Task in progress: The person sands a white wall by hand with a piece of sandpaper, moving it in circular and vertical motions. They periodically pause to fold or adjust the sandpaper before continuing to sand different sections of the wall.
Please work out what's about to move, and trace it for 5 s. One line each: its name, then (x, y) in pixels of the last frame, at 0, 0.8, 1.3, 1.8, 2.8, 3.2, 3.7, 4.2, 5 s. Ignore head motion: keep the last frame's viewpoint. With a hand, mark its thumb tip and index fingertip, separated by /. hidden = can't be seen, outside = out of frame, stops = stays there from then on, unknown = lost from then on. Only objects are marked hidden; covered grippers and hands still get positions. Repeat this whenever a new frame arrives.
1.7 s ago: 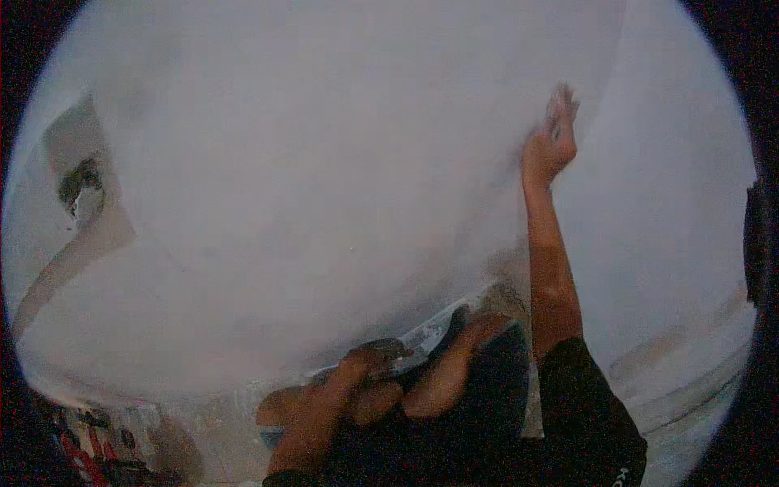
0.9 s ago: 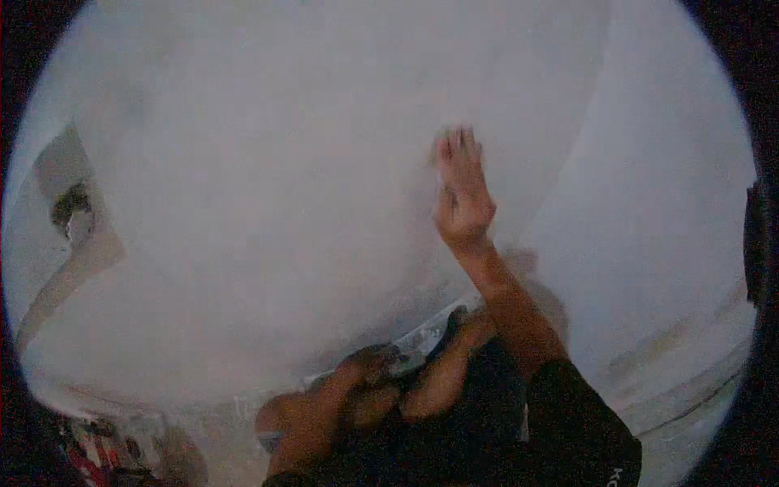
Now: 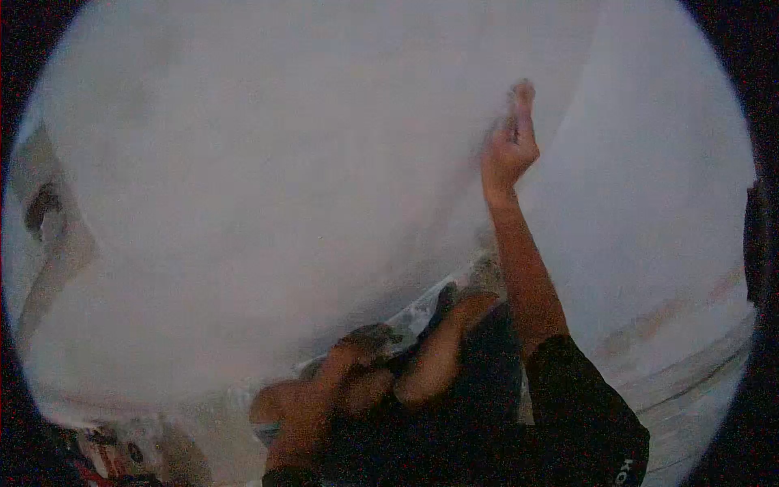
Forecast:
small folded piece of sandpaper: (510, 103) (416, 263) (364, 339) (211, 342) (99, 342) (112, 344) (110, 344) (115, 360) (85, 328)
left hand: (387, 354)/(396, 336) (392, 345)/(397, 327) (366, 336)/(356, 320) (221, 372)/(206, 375) (119, 348)/(98, 334) (134, 353)/(106, 338) (138, 351)/(110, 341) (140, 357)/(116, 344) (117, 339)/(95, 326)
right hand: (505, 112)/(514, 88) (417, 235)/(404, 211) (376, 331)/(368, 326) (379, 328)/(368, 316) (374, 328)/(365, 319) (369, 334)/(361, 326) (373, 339)/(363, 330) (378, 333)/(369, 322) (378, 344)/(366, 331)

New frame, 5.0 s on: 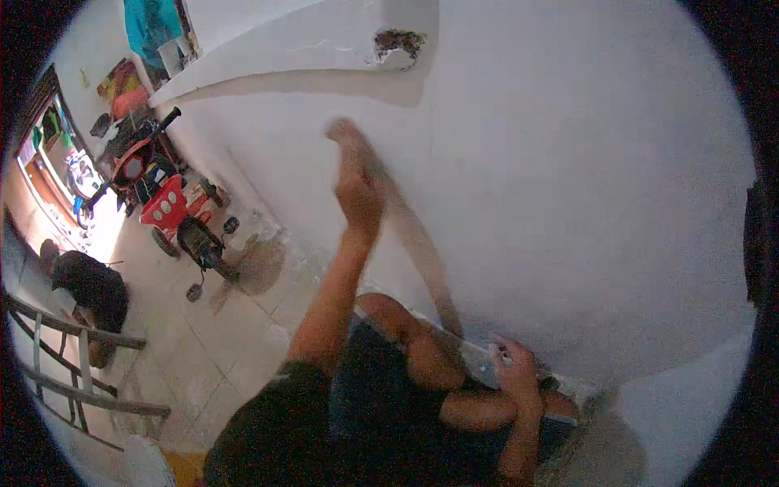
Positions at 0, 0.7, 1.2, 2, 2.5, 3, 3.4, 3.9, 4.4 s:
small folded piece of sandpaper: (336, 125) (339, 159) (332, 164) (375, 103) (360, 106) (343, 88) (302, 127) (310, 129) (308, 142)
left hand: (353, 155)/(346, 132) (360, 181)/(352, 155) (355, 183)/(348, 162) (383, 143)/(384, 115) (371, 143)/(369, 115) (363, 128)/(355, 102) (336, 143)/(324, 125) (338, 148)/(324, 125) (335, 159)/(326, 141)

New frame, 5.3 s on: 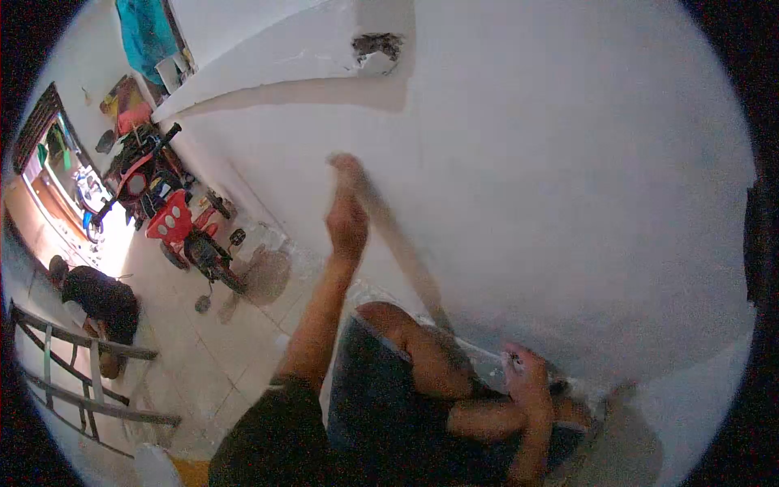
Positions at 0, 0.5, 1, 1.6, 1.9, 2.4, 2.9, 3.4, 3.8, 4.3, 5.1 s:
small folded piece of sandpaper: (340, 159) (372, 171) (363, 185) (330, 157) (426, 199) (451, 168) (428, 165) (444, 204) (424, 190) (370, 166) (314, 111)
left hand: (351, 181)/(349, 157) (375, 194)/(378, 170) (378, 208)/(375, 185) (364, 184)/(357, 164) (435, 228)/(436, 200) (434, 194)/(446, 167) (413, 189)/(416, 159) (395, 207)/(390, 184) (423, 216)/(423, 189) (375, 190)/(371, 163) (324, 135)/(322, 107)

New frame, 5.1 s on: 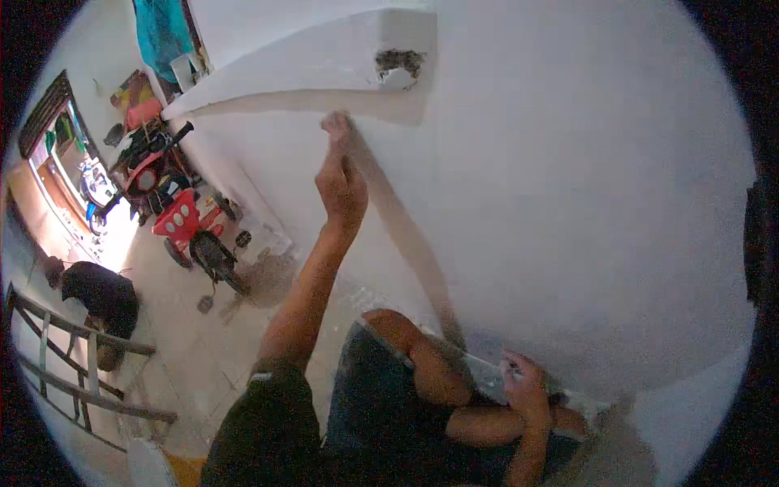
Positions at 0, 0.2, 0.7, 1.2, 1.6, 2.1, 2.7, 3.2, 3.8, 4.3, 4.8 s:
small folded piece of sandpaper: (332, 121) (299, 125) (369, 128) (318, 153) (340, 136) (381, 164) (492, 352) (509, 345) (318, 159) (323, 146) (325, 128)
left hand: (341, 145)/(340, 117) (295, 132)/(293, 104) (342, 140)/(350, 106) (344, 171)/(329, 149) (362, 158)/(342, 140) (396, 192)/(387, 165) (487, 330)/(489, 338) (497, 353)/(500, 345) (329, 165)/(326, 164) (355, 154)/(345, 144) (352, 145)/(345, 140)
right hand: (503, 362)/(505, 351) (506, 363)/(509, 352) (506, 366)/(510, 354) (505, 365)/(509, 350) (516, 366)/(516, 356) (505, 364)/(508, 354) (501, 354)/(504, 343) (523, 346)/(520, 340) (508, 352)/(505, 347) (510, 352)/(508, 350) (514, 351)/(512, 349)

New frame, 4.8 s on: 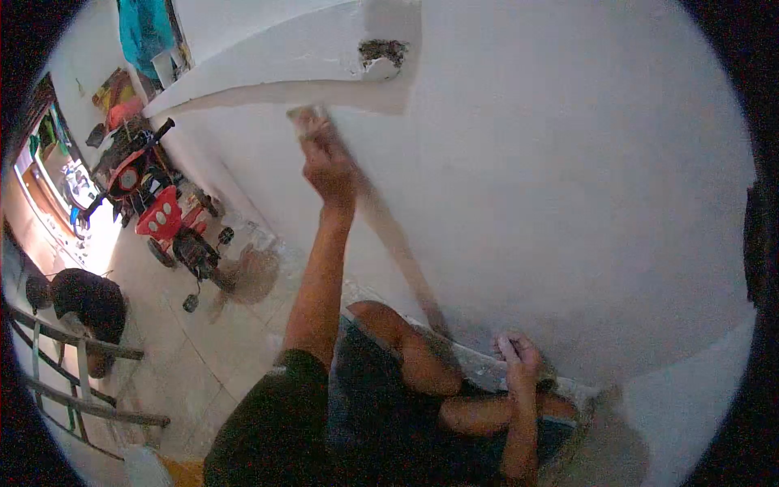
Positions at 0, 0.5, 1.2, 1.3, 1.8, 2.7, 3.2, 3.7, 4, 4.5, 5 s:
small folded piece of sandpaper: (307, 119) (325, 122) (425, 194) (402, 204) (405, 192) (401, 207) (357, 181) (358, 177) (286, 112) (323, 109) (309, 138)
left hand: (334, 137)/(326, 132) (350, 146)/(337, 133) (404, 196)/(387, 172) (397, 213)/(381, 189) (405, 202)/(400, 187) (407, 223)/(396, 203) (360, 189)/(356, 181) (368, 191)/(358, 172) (306, 124)/(296, 116) (354, 132)/(342, 126) (338, 153)/(328, 139)

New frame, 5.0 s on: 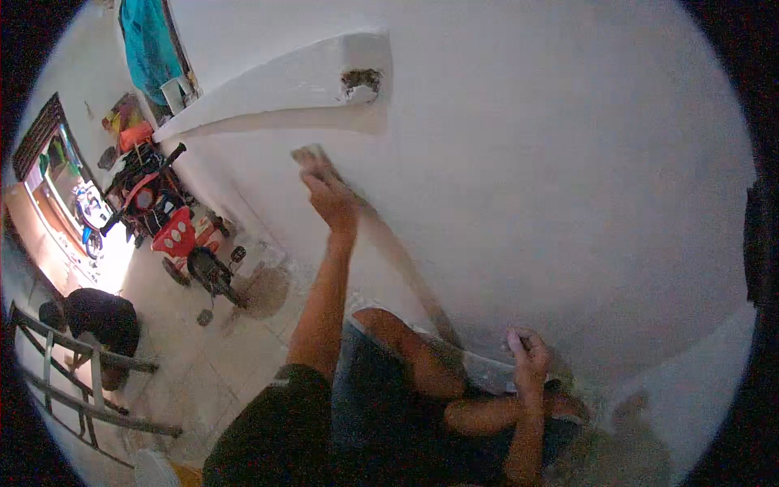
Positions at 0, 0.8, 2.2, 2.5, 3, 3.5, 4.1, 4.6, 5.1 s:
small folded piece of sandpaper: (308, 158) (358, 200) (340, 182) (323, 158) (331, 156) (326, 177) (333, 198) (346, 199) (370, 191)
left hand: (334, 171)/(325, 159) (361, 214)/(360, 201) (335, 184)/(333, 171) (339, 175)/(331, 169) (343, 177)/(333, 161) (335, 187)/(329, 178) (336, 196)/(321, 182) (353, 200)/(336, 183) (374, 195)/(358, 176)

